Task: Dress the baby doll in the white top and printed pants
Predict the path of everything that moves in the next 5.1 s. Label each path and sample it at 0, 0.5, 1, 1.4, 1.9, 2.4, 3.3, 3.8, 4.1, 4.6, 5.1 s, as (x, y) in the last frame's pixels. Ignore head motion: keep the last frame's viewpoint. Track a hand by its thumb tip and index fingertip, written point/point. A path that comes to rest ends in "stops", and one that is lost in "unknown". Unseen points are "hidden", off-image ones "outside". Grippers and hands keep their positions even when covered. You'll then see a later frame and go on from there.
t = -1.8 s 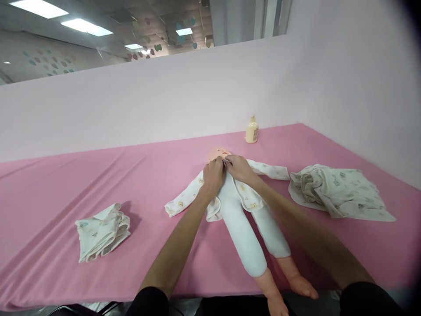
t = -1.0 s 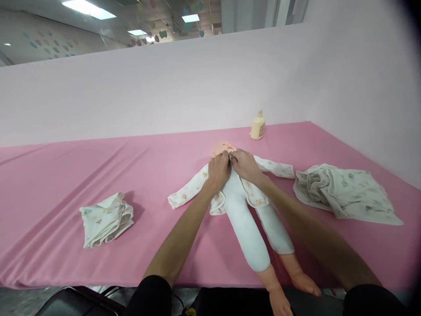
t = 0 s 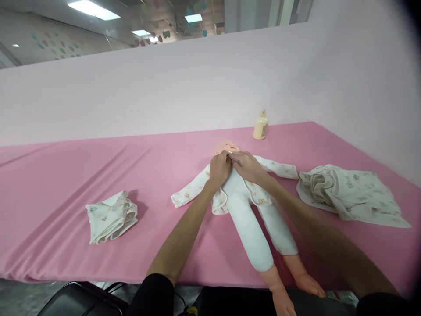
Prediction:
left hand: (227, 158)/(230, 160) (227, 158)/(225, 162) (226, 156)/(226, 162) (228, 156)/(228, 161) (229, 159)/(230, 163) (220, 171)/(220, 173) (231, 167)/(234, 169) (232, 168)/(234, 169) (230, 166)/(234, 170) (233, 166)/(231, 172) (230, 164)/(231, 169)
right hand: (235, 160)/(227, 162) (235, 164)/(225, 165) (234, 165)/(224, 161) (233, 164)/(227, 156) (235, 165)/(230, 158) (247, 169)/(246, 171) (242, 167)/(250, 168) (242, 169)/(249, 168) (242, 169)/(242, 174) (237, 173)/(230, 173) (237, 175)/(227, 163)

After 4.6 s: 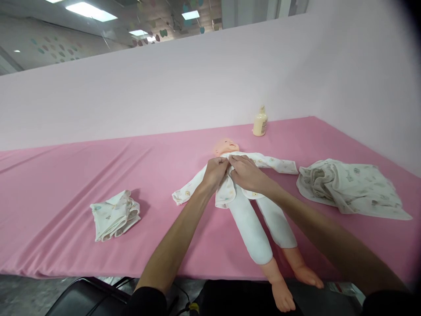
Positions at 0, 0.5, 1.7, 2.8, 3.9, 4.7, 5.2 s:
left hand: (231, 163)/(229, 168) (228, 161)/(229, 166) (228, 161)/(228, 166) (222, 177)/(226, 175) (232, 175)/(235, 179) (232, 171)/(234, 174) (229, 169)/(232, 175)
right hand: (235, 170)/(229, 170) (235, 172)/(226, 160) (238, 171)/(238, 171) (252, 174)/(249, 175) (243, 174)/(249, 178) (231, 169)/(229, 170) (233, 171)/(228, 170)

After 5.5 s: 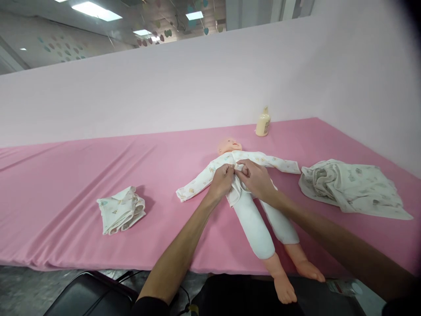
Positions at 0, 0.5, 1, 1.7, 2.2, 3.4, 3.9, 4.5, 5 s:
left hand: (234, 166)/(235, 174) (236, 169)/(237, 177) (235, 171)/(233, 178) (234, 170)/(232, 177) (237, 169)/(235, 177) (237, 191)/(238, 198) (244, 209)/(250, 197) (219, 207)/(222, 212) (220, 206)/(218, 208)
right hand: (238, 170)/(236, 166) (239, 171)/(235, 169) (239, 173)/(234, 173) (243, 178)/(237, 179) (244, 177)/(235, 169) (260, 196)/(251, 188) (278, 196)/(273, 194) (281, 196)/(286, 204) (286, 174)/(283, 175)

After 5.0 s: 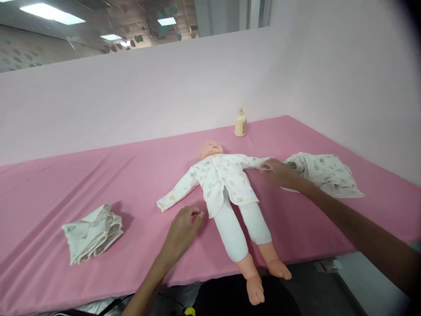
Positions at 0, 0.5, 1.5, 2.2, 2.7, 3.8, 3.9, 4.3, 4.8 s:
printed baby pants: (92, 234) (92, 234) (92, 234) (92, 234) (92, 234) (170, 285) (176, 283) outside outside
left hand: (202, 212)/(201, 215) (193, 178)/(195, 179) (188, 184)/(193, 183) (215, 204)/(216, 200) (177, 219)/(179, 212) (126, 303)/(141, 284) outside/(133, 276) outside unknown
right hand: (263, 172)/(261, 173) (259, 169)/(252, 159) (252, 169)/(247, 159) (220, 194)/(217, 175) (230, 200)/(226, 182) outside outside outside unknown

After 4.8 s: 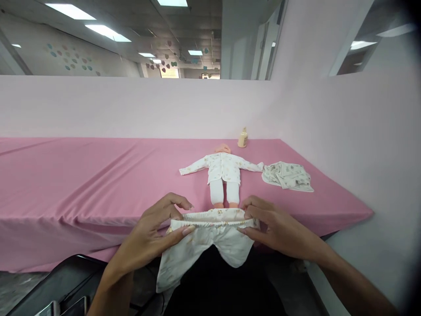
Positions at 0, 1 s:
printed baby pants: (209, 239) (231, 254)
left hand: (187, 226)/(181, 228) (226, 248)/(227, 245)
right hand: (244, 227)/(250, 227) (253, 249)/(256, 246)

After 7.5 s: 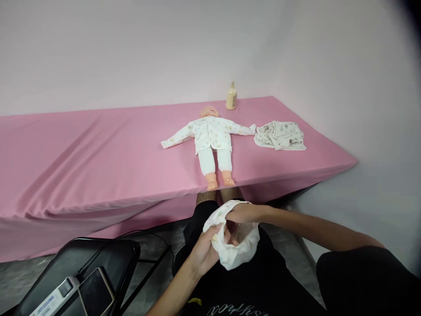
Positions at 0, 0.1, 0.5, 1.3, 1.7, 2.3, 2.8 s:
printed baby pants: (232, 237) (230, 237) (218, 226) (213, 206) (216, 196) (216, 198) (215, 191)
left hand: (223, 224)/(226, 235) (217, 221)/(218, 232) (205, 211)/(205, 217) (203, 189)/(207, 184) (203, 177)/(208, 168) (198, 171)/(203, 165) (200, 173)/(206, 166)

